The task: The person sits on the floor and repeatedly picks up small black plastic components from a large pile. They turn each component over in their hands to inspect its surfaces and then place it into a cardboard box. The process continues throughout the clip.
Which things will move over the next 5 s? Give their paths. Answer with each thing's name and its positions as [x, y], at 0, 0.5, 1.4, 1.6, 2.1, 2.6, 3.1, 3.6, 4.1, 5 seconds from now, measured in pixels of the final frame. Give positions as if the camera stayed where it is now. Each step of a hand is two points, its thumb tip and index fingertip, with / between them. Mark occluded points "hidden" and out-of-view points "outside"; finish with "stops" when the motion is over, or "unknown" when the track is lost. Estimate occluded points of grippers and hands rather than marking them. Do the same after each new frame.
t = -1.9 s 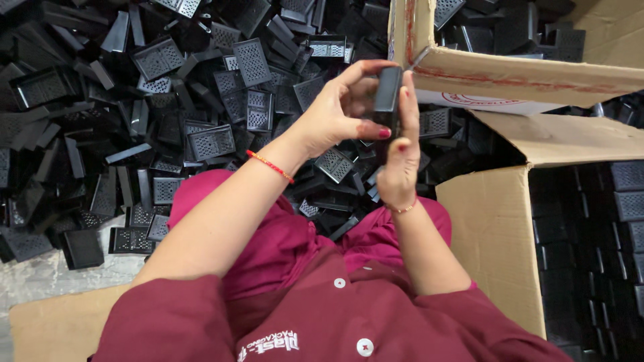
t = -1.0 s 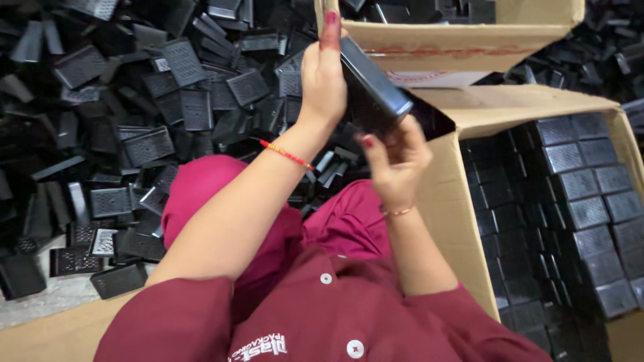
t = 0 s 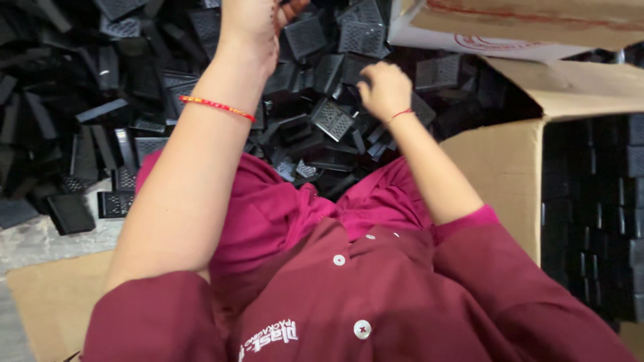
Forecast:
black perforated plastic tray: [356, 70] [340, 41] outside outside outside [406, 2] [407, 4] [400, 1] outside outside
black plastic lid: hidden hidden hidden hidden outside [422, 1] [422, 3] [414, 0] outside outside
right hand: [359, 80]/[364, 71] [342, 25]/[346, 31] outside outside [403, 47]/outside [420, 56]/outside [420, 60]/outside [413, 60]/outside [416, 50]/[470, 2] outside

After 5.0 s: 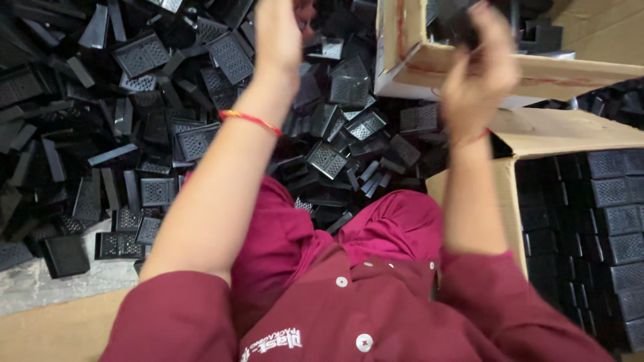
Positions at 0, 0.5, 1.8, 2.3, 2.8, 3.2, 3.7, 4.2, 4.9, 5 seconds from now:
black perforated plastic tray: hidden [302, 88] [296, 38] [216, 58] [223, 80] [254, 43] [310, 27] [359, 62] [372, 65] [374, 66]
black plastic lid: hidden hidden hidden hidden hidden hidden [315, 101] [382, 58] [387, 63] [386, 64]
left hand: outside/[307, 8] [267, 6]/[278, 13] outside [130, 118]/[217, 86] [120, 140]/[204, 94] [201, 16]/[247, 3] outside/[330, 9] [369, 72]/[377, 9] [373, 94]/[386, 18] [373, 96]/[385, 17]
right hand: [465, 53]/[478, 21] [317, 99]/[314, 74] [315, 62]/[297, 65] unknown

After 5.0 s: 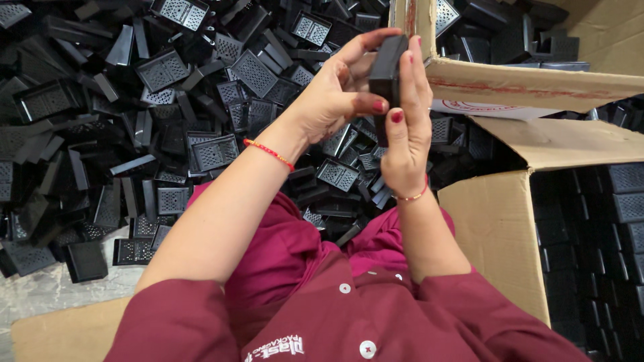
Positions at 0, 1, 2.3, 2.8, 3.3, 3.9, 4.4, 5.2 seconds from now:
black perforated plastic tray: [384, 80] [371, 89] hidden hidden hidden hidden hidden hidden
black plastic lid: [396, 78] [378, 85] hidden hidden hidden hidden hidden hidden
black perforated plastic tray: hidden hidden [285, 130] [280, 102] [272, 60] [229, 54] [235, 35] [305, 69]
left hand: [384, 110]/[396, 32] [338, 33]/[362, 47] unknown
right hand: [399, 109]/[408, 60] [386, 123]/[403, 105] [287, 142]/[285, 129] [347, 50]/[341, 54] [357, 28]/[355, 28] [267, 84]/[255, 50] [348, 104]/[347, 97] unknown

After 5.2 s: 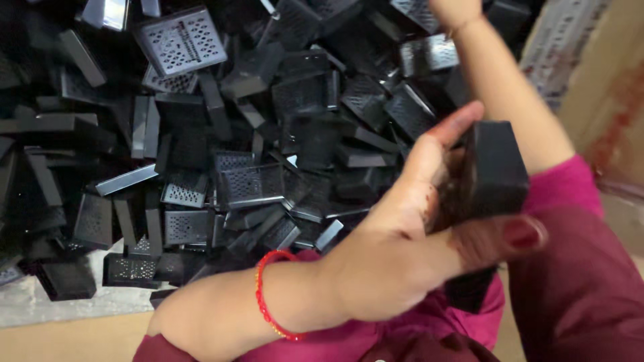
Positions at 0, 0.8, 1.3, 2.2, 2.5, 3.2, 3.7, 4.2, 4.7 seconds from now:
black perforated plastic tray: [488, 201] [417, 143] [376, 128] [484, 209] [484, 187] [536, 214] [541, 273] [611, 301] [617, 321]
black plastic lid: hidden hidden hidden hidden [388, 180] [512, 218] [601, 310] outside [639, 331]
left hand: [519, 237]/[469, 123] [429, 185]/[397, 101] [394, 155]/[363, 87] [496, 188]/[494, 113] [524, 145]/[510, 98] [569, 177]/[629, 154] [597, 271]/[634, 207] [613, 343]/outside [586, 343]/outside

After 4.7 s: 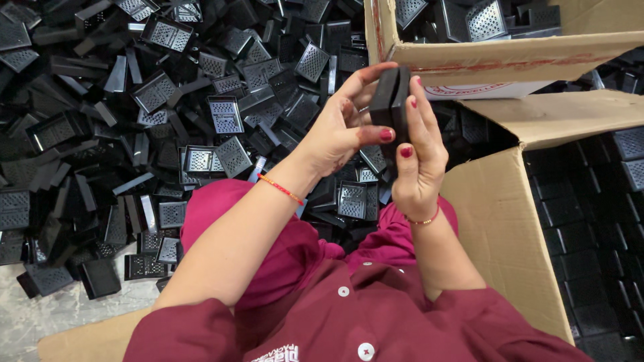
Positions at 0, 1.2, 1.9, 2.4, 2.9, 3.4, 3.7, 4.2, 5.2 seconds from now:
black perforated plastic tray: [385, 111] [370, 97] [460, 64] hidden hidden hidden hidden hidden hidden
black plastic lid: [401, 111] [381, 90] hidden hidden hidden hidden hidden hidden hidden
black perforated plastic tray: hidden hidden hidden hidden [379, 99] [321, 81] [293, 77] [296, 76] [314, 74]
left hand: [389, 140]/[392, 66] [343, 76]/[356, 45] [310, 38]/[331, 42] unknown
right hand: [407, 141]/[411, 96] [400, 122]/[419, 92] [433, 61]/[444, 46] [373, 117]/[376, 106] [377, 103]/[371, 97] [338, 120]/[348, 99] [323, 120]/[335, 84] [328, 116]/[330, 85] [351, 143]/[350, 124]

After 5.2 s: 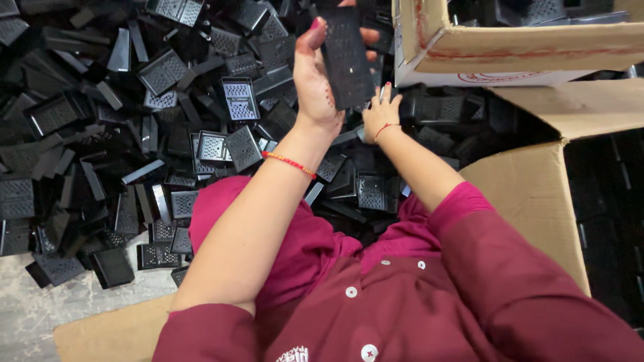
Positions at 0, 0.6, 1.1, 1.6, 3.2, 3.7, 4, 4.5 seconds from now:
black perforated plastic tray: [345, 55] [356, 65] [408, 107] [413, 107] hidden hidden hidden hidden
left hand: [311, 24]/[352, 4] [329, 29]/[356, 15] [414, 103]/[400, 64] [415, 100]/[400, 70] [306, 30]/[324, 29] unknown
right hand: [368, 129]/[367, 107] [369, 114]/[372, 89] [436, 131]/[432, 90] [441, 122]/[429, 86] [329, 105]/[335, 78] [350, 81]/[344, 59] [270, 114]/[279, 88] [312, 113]/[297, 93]

